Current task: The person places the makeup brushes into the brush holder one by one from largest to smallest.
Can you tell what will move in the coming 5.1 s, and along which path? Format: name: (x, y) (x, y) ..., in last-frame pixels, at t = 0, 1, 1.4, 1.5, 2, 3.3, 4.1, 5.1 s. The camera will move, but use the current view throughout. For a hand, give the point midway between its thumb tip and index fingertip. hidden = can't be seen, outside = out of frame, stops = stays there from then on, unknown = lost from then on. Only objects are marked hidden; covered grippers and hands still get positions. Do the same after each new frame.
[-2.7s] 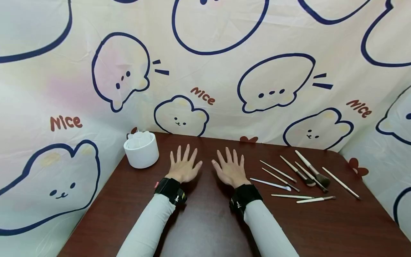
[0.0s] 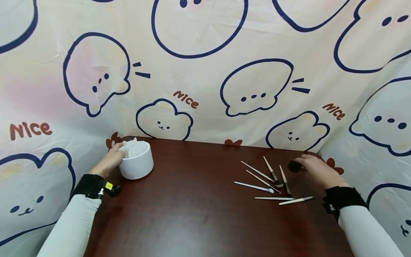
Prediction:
white round brush holder: (136, 160) (196, 178) (211, 186) (212, 186) (217, 188) stops
large fan-shaped makeup brush: (299, 165) (287, 137) (242, 140) (238, 142) (225, 156) (219, 157) stops
left hand: (132, 148) (196, 164) (212, 168) (213, 169) (218, 170) stops
right hand: (304, 168) (290, 138) (247, 141) (243, 142) (229, 158) (224, 160) (266, 152) (280, 178)

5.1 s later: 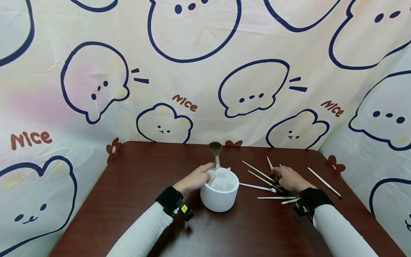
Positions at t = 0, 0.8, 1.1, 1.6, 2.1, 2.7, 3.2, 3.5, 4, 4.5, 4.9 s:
round brown-tipped powder brush: (274, 171) (271, 174) (270, 165) (253, 150) (235, 151) (231, 156) (229, 158) (226, 159) (222, 159) stops
right hand: (281, 177) (278, 175) (279, 167) (258, 153) (242, 151) (237, 159) (234, 164) (231, 166) (229, 166) (235, 163) (260, 156)

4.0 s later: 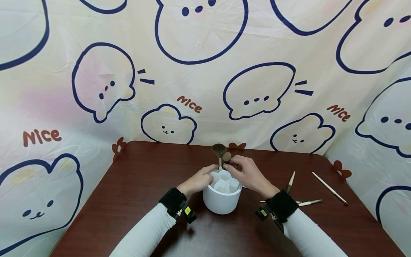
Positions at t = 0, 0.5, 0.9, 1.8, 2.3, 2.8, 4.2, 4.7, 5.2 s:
medium dark-tipped makeup brush: (291, 183) (291, 183) (291, 183) (291, 187) (291, 187) (294, 168) (235, 156) (230, 161) (227, 164)
right hand: (232, 168) (238, 165) (264, 159) (298, 188) (299, 188) (299, 169) (241, 159) (235, 167) (233, 170)

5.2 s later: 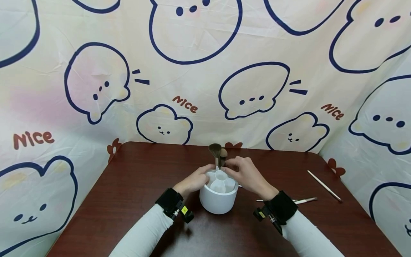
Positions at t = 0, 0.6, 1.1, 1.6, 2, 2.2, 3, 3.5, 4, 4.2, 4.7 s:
long slim cream makeup brush: (324, 186) (324, 186) (324, 186) (324, 186) (324, 186) (324, 186) (330, 182) (327, 192) (322, 195) (325, 196) (314, 171)
right hand: (229, 170) (229, 169) (238, 168) (286, 157) (316, 172) (328, 183) (337, 190) (331, 192) (326, 195) (326, 193) (309, 162)

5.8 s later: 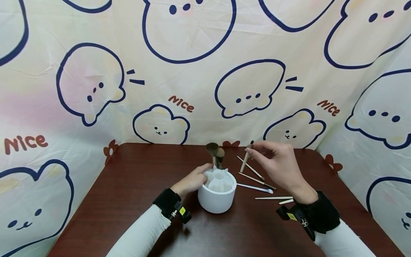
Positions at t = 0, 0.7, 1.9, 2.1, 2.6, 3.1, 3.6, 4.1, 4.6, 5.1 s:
long slim cream makeup brush: (246, 158) (233, 166) (226, 169) stops
cream eyeshadow brush with flat brown tip: (289, 201) (289, 201) (289, 201) (289, 201) (289, 201) (289, 201) (299, 200) (310, 211) (316, 204) (284, 171)
right hand: (255, 152) (241, 161) (233, 173) (235, 172) (269, 161) (303, 175) (311, 194) (314, 197) (317, 191) (288, 162)

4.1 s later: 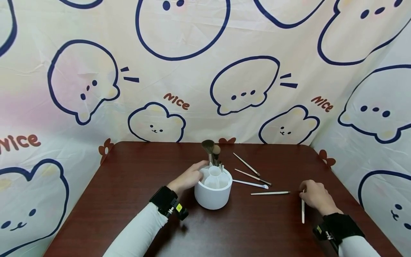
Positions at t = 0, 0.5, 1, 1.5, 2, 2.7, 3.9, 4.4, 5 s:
cream eyeshadow brush with flat brown tip: (303, 205) (308, 198) (277, 166) (240, 156) (228, 159) (225, 166) stops
slim lavender makeup brush: (250, 183) (250, 183) (250, 183) (250, 183) (250, 183) (250, 183) (250, 183) (245, 184) (253, 197)
thin white detail brush: (270, 193) (270, 193) (270, 193) (270, 193) (270, 193) (270, 193) (270, 193) (270, 193) (260, 200)
right hand: (308, 192) (310, 186) (282, 158) (249, 151) (236, 158) (232, 167) (265, 171) (262, 185) (266, 187)

